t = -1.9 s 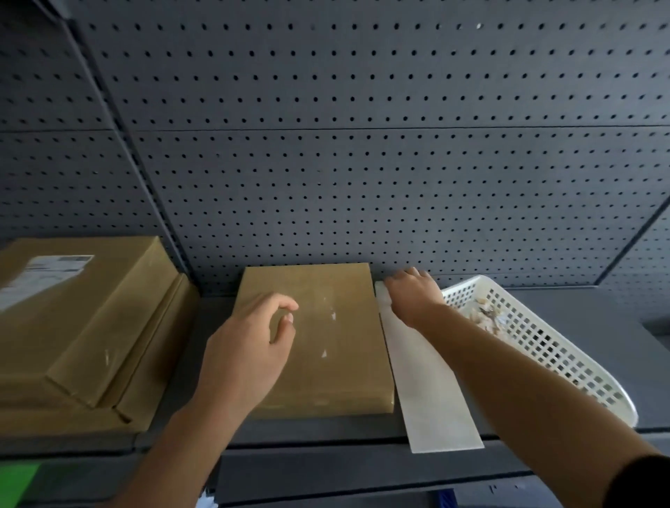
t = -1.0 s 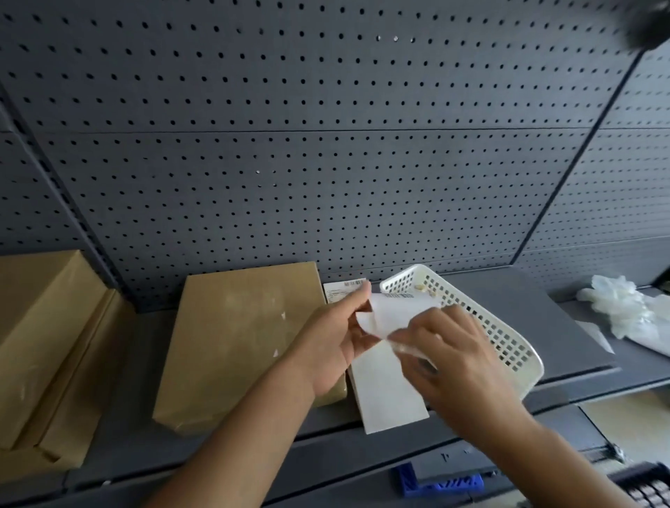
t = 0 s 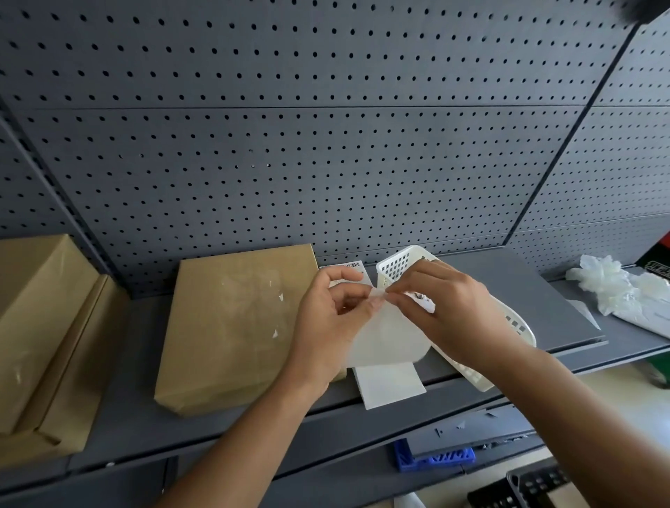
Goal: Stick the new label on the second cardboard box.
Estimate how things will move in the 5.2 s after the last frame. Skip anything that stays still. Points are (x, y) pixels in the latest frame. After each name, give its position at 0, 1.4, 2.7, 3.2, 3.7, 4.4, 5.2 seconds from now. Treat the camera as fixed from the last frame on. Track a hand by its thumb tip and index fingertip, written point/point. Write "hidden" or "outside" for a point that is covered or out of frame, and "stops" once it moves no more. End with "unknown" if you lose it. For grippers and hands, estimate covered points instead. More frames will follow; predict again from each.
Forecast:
whole white shipping label: (385, 333) (393, 301) (341, 240) (220, 289) (217, 294) (236, 300) (236, 303)
translucent white label backing sheet: hidden (435, 247) (396, 276) stops
left hand: (382, 301)/(363, 280) (356, 320)/(358, 296) (322, 241)/(338, 249) (215, 283)/(224, 279) (207, 290)/(215, 286) (227, 294)/(207, 276) (241, 296)/(227, 262)
right hand: (389, 292)/(393, 296) (471, 202)/(469, 209) (339, 288)/(338, 288) (277, 278)/(280, 271) (271, 279)/(281, 260) (281, 293)/(285, 256) (260, 284)/(263, 262)

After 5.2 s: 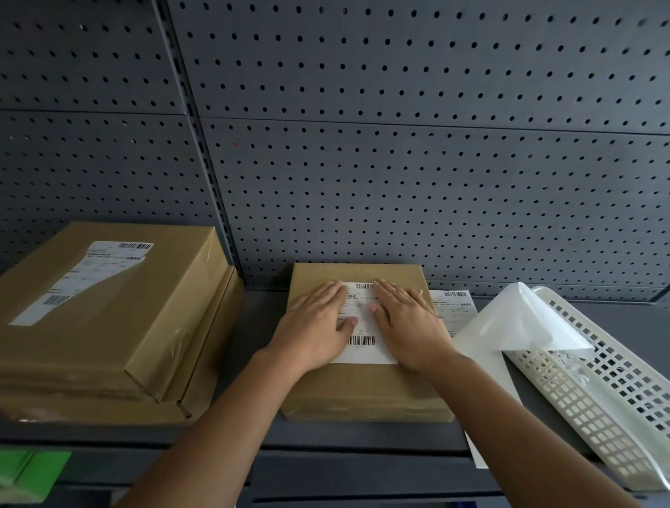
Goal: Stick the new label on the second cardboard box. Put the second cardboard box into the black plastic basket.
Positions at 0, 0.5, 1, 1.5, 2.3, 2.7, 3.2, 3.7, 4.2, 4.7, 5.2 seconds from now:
flat brown cardboard box: (364, 340) (364, 340) (364, 340) (364, 340) (364, 340) (364, 340) (364, 340) (361, 346) (428, 294) outside outside
whole white shipping label: (361, 323) (360, 322) (355, 325) (355, 325) (355, 325) (355, 325) (355, 325) (357, 328) (433, 281) outside hidden
left hand: (356, 312)/(343, 273) (354, 301)/(353, 273) (340, 306)/(336, 272) (327, 324)/(324, 290) (340, 354)/(333, 313) (347, 389)/(346, 338) (307, 390)/(297, 335) (303, 347)/(296, 337) (360, 304)/(354, 285) outside outside
right hand: (375, 302)/(376, 278) (365, 303)/(358, 276) (377, 306)/(370, 279) (371, 322)/(370, 294) (391, 339)/(385, 310) (353, 385)/(345, 342) (416, 388)/(410, 345) (419, 348)/(420, 339) (542, 325)/(548, 299) outside unknown

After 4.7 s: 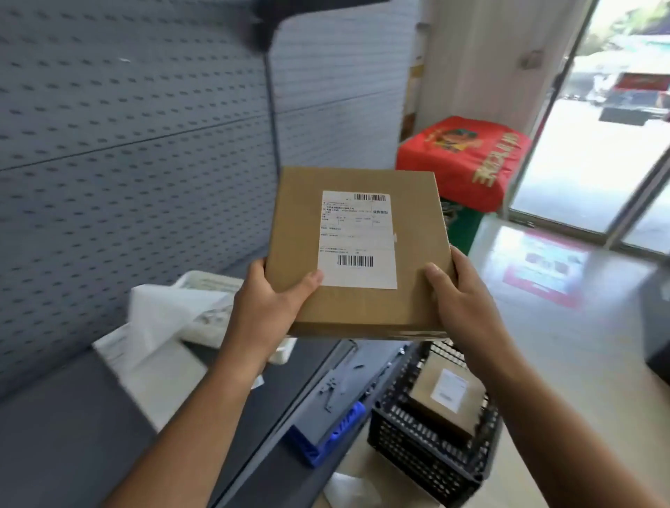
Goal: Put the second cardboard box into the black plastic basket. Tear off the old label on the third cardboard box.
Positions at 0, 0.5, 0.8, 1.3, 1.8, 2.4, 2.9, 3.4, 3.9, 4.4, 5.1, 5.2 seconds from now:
flat brown cardboard box: (358, 251) (528, 293) (521, 323) (477, 354) (467, 373) (465, 381) (494, 338) hidden hidden hidden hidden hidden
whole white shipping label: (357, 239) (530, 285) (522, 317) (476, 350) (466, 371) (464, 379) (493, 336) hidden hidden hidden hidden hidden
left hand: (318, 269)/(289, 256) (487, 308)/(460, 294) (493, 330)/(457, 318) (457, 355)/(434, 345) (445, 376)/(434, 364) (444, 379)/(430, 367) (474, 284)/(467, 283) (345, 167)/(337, 172) outside unknown
right hand: (433, 261)/(435, 239) (578, 323)/(584, 312) (559, 352)/(573, 347) (501, 377)/(510, 379) (494, 403)/(496, 393) (492, 401)/(491, 396) (519, 301)/(516, 300) (414, 178)/(404, 174) (6, 206)/outside outside outside outside

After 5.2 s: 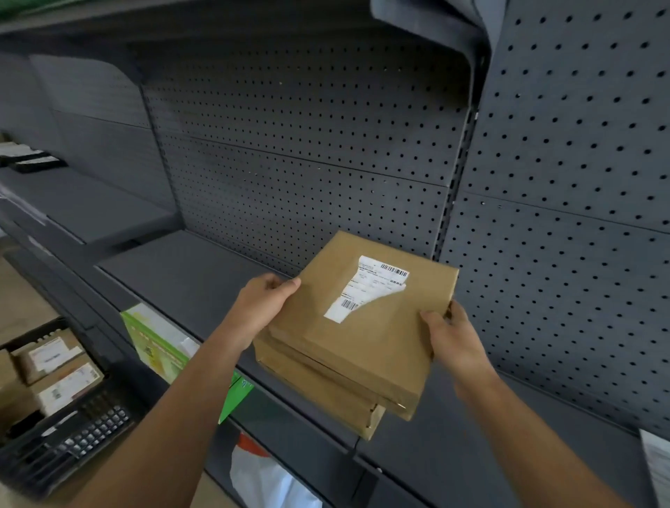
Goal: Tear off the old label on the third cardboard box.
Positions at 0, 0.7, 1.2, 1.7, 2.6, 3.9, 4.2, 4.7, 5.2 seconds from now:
brown cardboard box with torn label: (363, 314) (568, 426) (557, 463) stops
torn white label piece: (382, 273) (574, 363) (564, 408) (565, 407) (537, 396) (539, 402) (538, 399) (541, 406) (537, 396)
left hand: (299, 276)/(290, 294) (491, 358)/(465, 344) (493, 403)/(458, 383) (510, 386)/(507, 362) (516, 386)/(514, 370) (518, 385)/(513, 376) stops
right hand: (430, 308)/(432, 300) outside (650, 467)/(655, 456) (606, 418)/(599, 413) (538, 375)/(528, 378) (538, 383)/(536, 384) (540, 381)/(540, 382) (527, 375)/(523, 374) (534, 384)/(527, 380)

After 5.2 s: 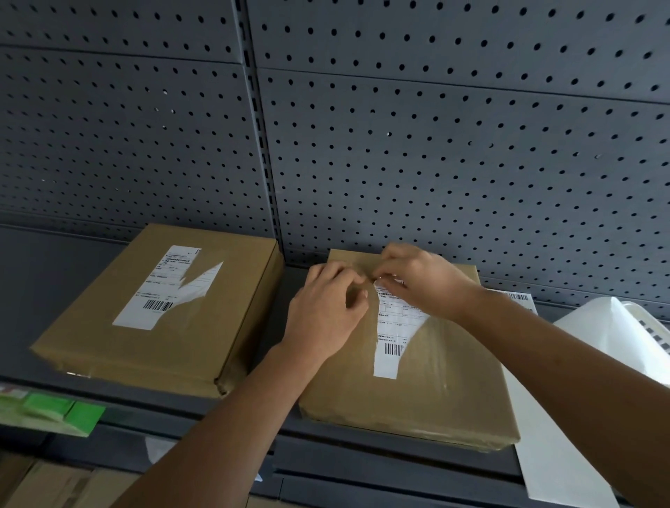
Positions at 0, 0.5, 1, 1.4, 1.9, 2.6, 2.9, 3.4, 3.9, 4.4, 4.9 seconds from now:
torn white label piece: (385, 290) (401, 294) (397, 295) (420, 301) (437, 322) (447, 307) (444, 291) (444, 294) stops
right hand: (381, 281)/(376, 278) (416, 287)/(410, 289) (409, 289)/(397, 289) (447, 318)/(425, 310) (469, 341)/(454, 336) (444, 297)/(439, 293) (458, 275)/(438, 273) (454, 277)/(440, 280) stops

